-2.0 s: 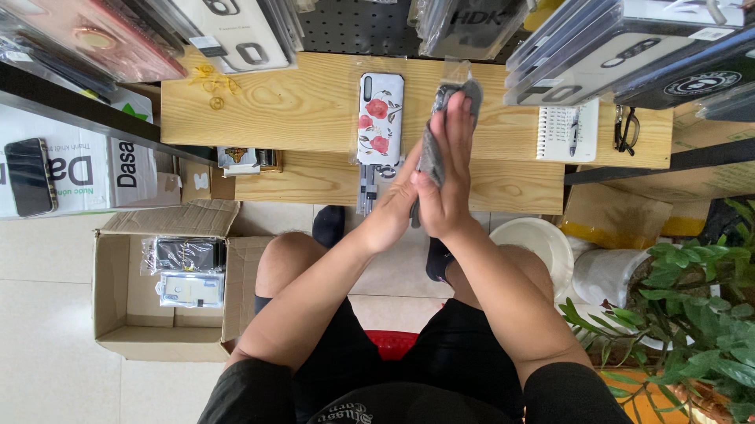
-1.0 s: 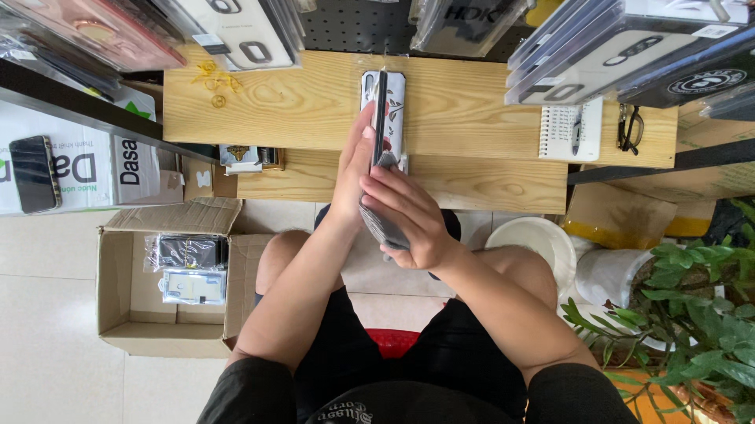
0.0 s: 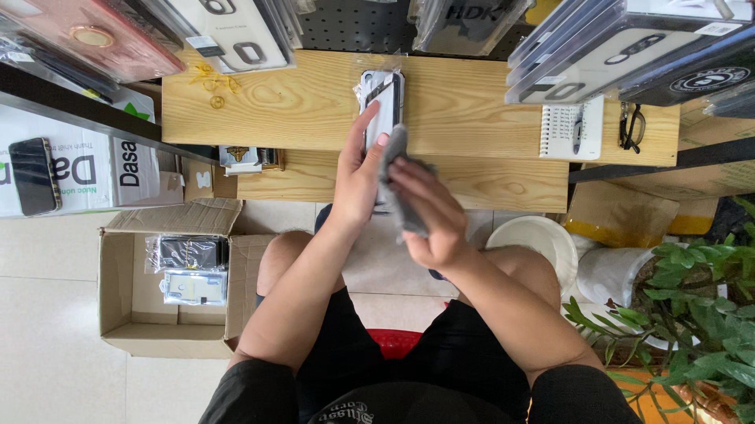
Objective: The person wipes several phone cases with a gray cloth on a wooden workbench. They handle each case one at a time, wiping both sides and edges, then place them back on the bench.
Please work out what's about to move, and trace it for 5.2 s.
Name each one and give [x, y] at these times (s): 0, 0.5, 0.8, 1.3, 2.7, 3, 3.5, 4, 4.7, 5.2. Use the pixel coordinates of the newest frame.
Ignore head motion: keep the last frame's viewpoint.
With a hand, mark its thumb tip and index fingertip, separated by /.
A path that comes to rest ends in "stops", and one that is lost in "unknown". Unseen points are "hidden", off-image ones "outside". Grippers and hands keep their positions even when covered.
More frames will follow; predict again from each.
gray cloth: [396, 183] [482, 126] [438, 153] [441, 118] [426, 149] [423, 166] [450, 143] [457, 128] [404, 147] [420, 160]
red rose LOVE phone case in plastic sleeve: [381, 132] [432, 184] [411, 183] [405, 194] [353, 131] [384, 151] [418, 168] [414, 178] [409, 188] [405, 195]
left hand: [378, 135]/[373, 101] [437, 183]/[436, 137] [409, 177]/[426, 126] [409, 183]/[424, 140] [368, 134]/[353, 113] [393, 160]/[390, 142] [427, 185]/[433, 143] [409, 175]/[413, 121] [410, 178]/[427, 168] [415, 191]/[433, 178]
right hand: [407, 232]/[388, 190] [490, 140]/[485, 100] [440, 210]/[442, 140] [412, 194]/[410, 142] [443, 156]/[426, 145] [423, 166]/[423, 134] [451, 152]/[448, 120] [443, 168]/[443, 124] [383, 193]/[381, 157] [418, 163]/[409, 133]

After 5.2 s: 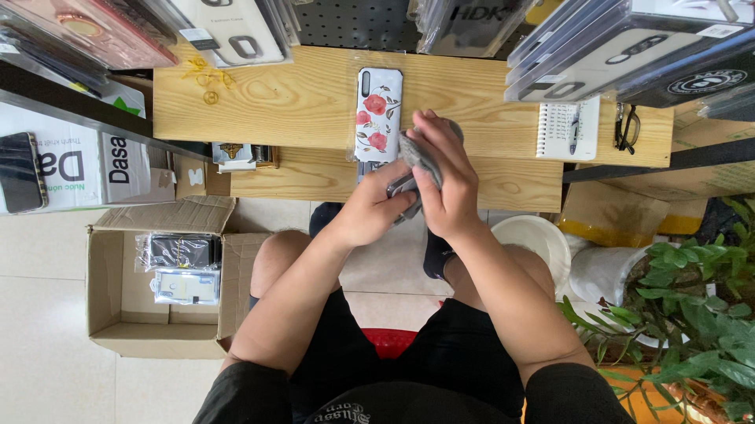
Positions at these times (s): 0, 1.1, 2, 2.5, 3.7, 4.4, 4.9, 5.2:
gray cloth: [420, 159] [434, 182] [416, 156] [411, 152] [445, 159] [419, 170] [410, 163] [374, 173]
red rose LOVE phone case in plastic sleeve: [405, 194] [397, 213] [393, 224] [391, 218] [386, 205] [380, 163] [371, 142] [371, 130]
left hand: [414, 190]/[433, 178] [405, 210]/[421, 175] [403, 203]/[413, 176] [406, 201]/[416, 184] [393, 194]/[398, 109] [371, 127]/[373, 116] [329, 108]/[378, 110] [339, 138]/[391, 119]
right hand: [418, 162]/[409, 132] [443, 185]/[415, 154] [384, 208]/[368, 168] [394, 201]/[373, 166] [466, 133]/[451, 162] [455, 142]/[427, 146] [415, 228]/[403, 170] [347, 220]/[343, 176]

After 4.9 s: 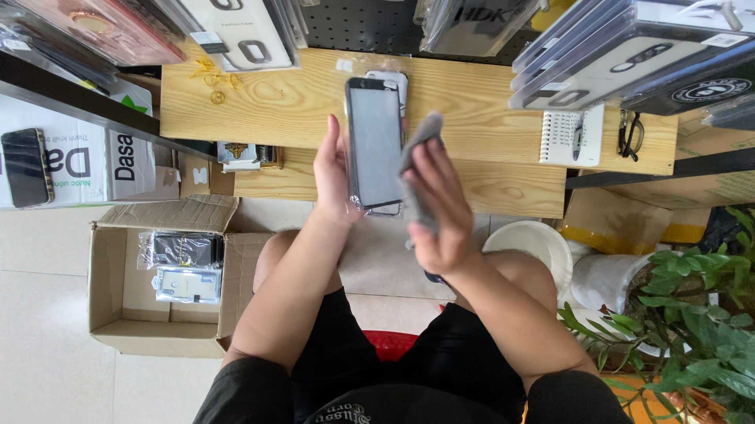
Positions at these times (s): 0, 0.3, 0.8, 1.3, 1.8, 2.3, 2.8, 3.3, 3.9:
gray cloth: [415, 165] [379, 175] [420, 147] [471, 127] [374, 192] [422, 154] [372, 199] [381, 172] [397, 167]
red rose LOVE phone case in plastic sleeve: [376, 144] [377, 132] [413, 168] [419, 163] [372, 136] [400, 181] [380, 141] [379, 172] [379, 207]
left hand: [336, 109]/[385, 112] [345, 139]/[397, 121] [405, 159]/[419, 124] [395, 145]/[426, 129] [360, 122]/[389, 144] [402, 145]/[412, 122] [373, 117]/[395, 148] [375, 143]/[399, 153] [390, 155]/[415, 156]
right hand: [419, 229]/[408, 171] [351, 220]/[348, 177] [406, 172]/[427, 120] [483, 135]/[498, 91] [363, 224]/[356, 181] [421, 153]/[419, 126] [379, 250]/[357, 207] [381, 207]/[367, 177] [404, 220]/[381, 181]

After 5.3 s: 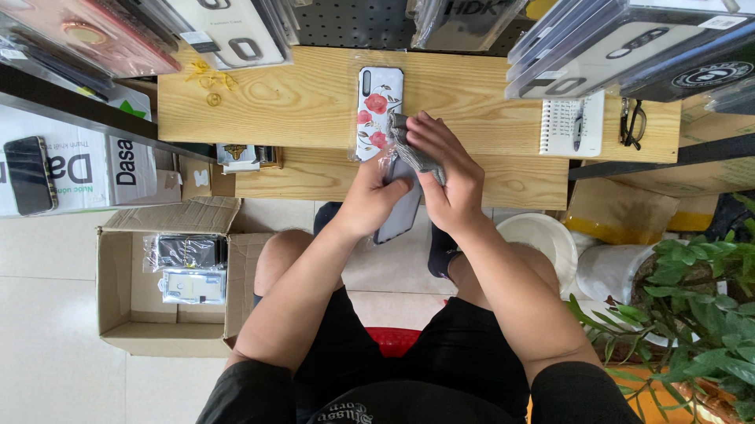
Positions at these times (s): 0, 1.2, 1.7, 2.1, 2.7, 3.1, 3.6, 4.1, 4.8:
gray cloth: [415, 153] [415, 158] [412, 166] [432, 148] [413, 140] [433, 142] [411, 132] [432, 146] [410, 145]
red rose LOVE phone case in plastic sleeve: [400, 198] [399, 190] [401, 191] [402, 192] [396, 213] [397, 195] [396, 199] [390, 186] [331, 126]
left hand: [411, 179]/[423, 161] [404, 179]/[419, 176] [404, 186]/[417, 192] [406, 189]/[425, 138] [413, 184]/[424, 166] [408, 174]/[415, 137] [410, 179]/[413, 152] [395, 158]/[397, 110] [260, 100]/[269, 76]
right hand: [414, 159]/[405, 135] [406, 163]/[403, 133] [393, 180]/[381, 154] [445, 127]/[423, 135] [392, 175]/[384, 137] [434, 139]/[428, 111] [399, 162]/[395, 135] [452, 140]/[444, 114] [408, 170]/[409, 145]

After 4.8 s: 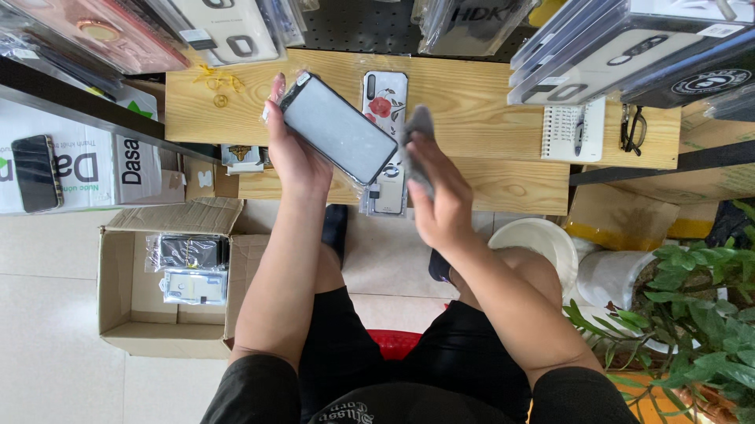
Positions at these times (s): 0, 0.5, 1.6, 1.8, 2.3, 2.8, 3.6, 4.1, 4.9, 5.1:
gray cloth: [415, 147] [389, 163] [449, 137] [437, 129] [428, 156] [435, 154] [424, 155] [422, 154] [414, 164] [417, 142]
red rose LOVE phone case in plastic sleeve: [337, 128] [350, 135] [412, 192] [384, 156] [396, 166] [395, 169] [386, 161] [379, 160] [364, 148] [355, 142]
left hand: [269, 102]/[278, 79] [289, 107]/[319, 76] [418, 153]/[427, 134] [364, 108]/[367, 107] [389, 122]/[393, 123] [391, 124]/[396, 119] [381, 113]/[383, 111] [372, 111]/[376, 112] [350, 108]/[380, 101] [329, 97]/[368, 101]
right hand: [413, 172]/[414, 147] [352, 200]/[346, 166] [466, 124]/[468, 91] [447, 136]/[441, 111] [425, 150]/[425, 120] [428, 137]/[414, 156] [423, 143]/[415, 124] [426, 138]/[417, 156] [427, 140]/[421, 157] [410, 173]/[401, 147]

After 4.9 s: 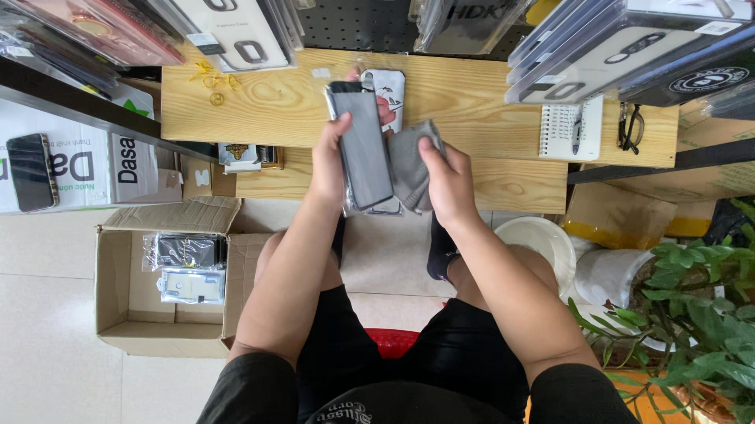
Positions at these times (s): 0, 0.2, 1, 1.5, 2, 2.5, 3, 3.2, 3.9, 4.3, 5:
gray cloth: [412, 163] [414, 140] [416, 129] [442, 127] [430, 143] [447, 136] [393, 133] [368, 149] [365, 166] [380, 167] [434, 143]
red rose LOVE phone case in plastic sleeve: [361, 146] [353, 141] [396, 188] [411, 182] [406, 191] [400, 171] [372, 152] [361, 126] [338, 129] [327, 129] [373, 132]
left hand: [347, 106]/[377, 99] [326, 95]/[366, 99] [370, 133]/[405, 124] [399, 130]/[426, 133] [404, 155]/[422, 131] [384, 132]/[422, 119] [360, 117]/[401, 116] [326, 105]/[385, 98] [304, 98]/[361, 94] [285, 96]/[342, 88] [365, 116]/[360, 101]
right hand: [424, 138]/[418, 156] [408, 171]/[398, 145] [387, 171]/[388, 126] [458, 116]/[441, 111] [429, 145]/[423, 112] [457, 116]/[439, 136] [366, 188]/[357, 151] [352, 213]/[337, 175] [366, 215]/[350, 194] [384, 193]/[375, 182] [459, 128]/[448, 150]

